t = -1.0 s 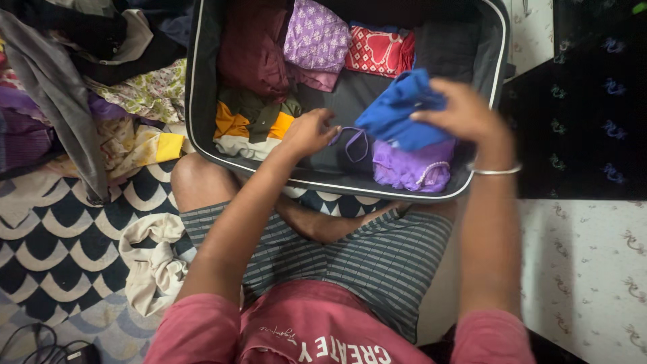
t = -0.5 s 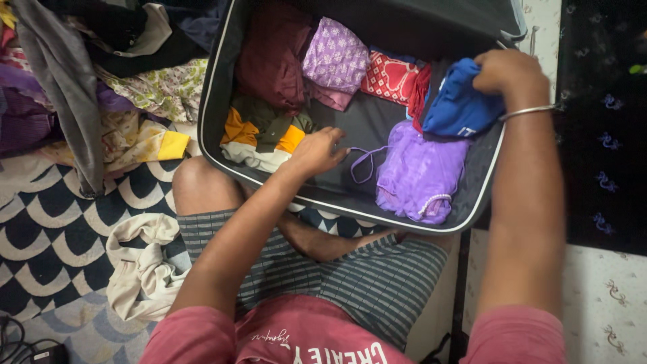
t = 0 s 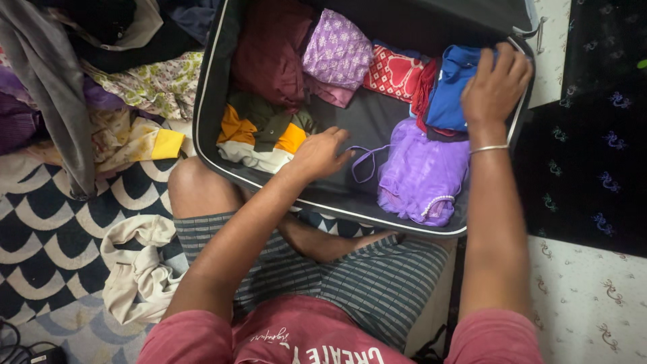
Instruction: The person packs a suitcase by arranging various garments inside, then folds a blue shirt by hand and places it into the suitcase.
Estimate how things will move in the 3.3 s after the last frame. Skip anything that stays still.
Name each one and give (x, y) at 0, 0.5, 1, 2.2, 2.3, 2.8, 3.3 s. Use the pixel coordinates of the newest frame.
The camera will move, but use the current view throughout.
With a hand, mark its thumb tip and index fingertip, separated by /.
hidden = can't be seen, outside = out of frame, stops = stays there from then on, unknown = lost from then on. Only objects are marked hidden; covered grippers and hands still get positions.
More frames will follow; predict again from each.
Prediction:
folded blue shirt: (457, 88) (473, 88) (470, 91) (460, 94) (461, 93) (473, 97) (467, 100)
right hand: (485, 77)/(485, 63) (428, 98)/(457, 62) (439, 92)/(454, 69) (433, 99)/(465, 69) (434, 98)/(467, 70) (424, 130)/(458, 97) (410, 188)/(427, 165)

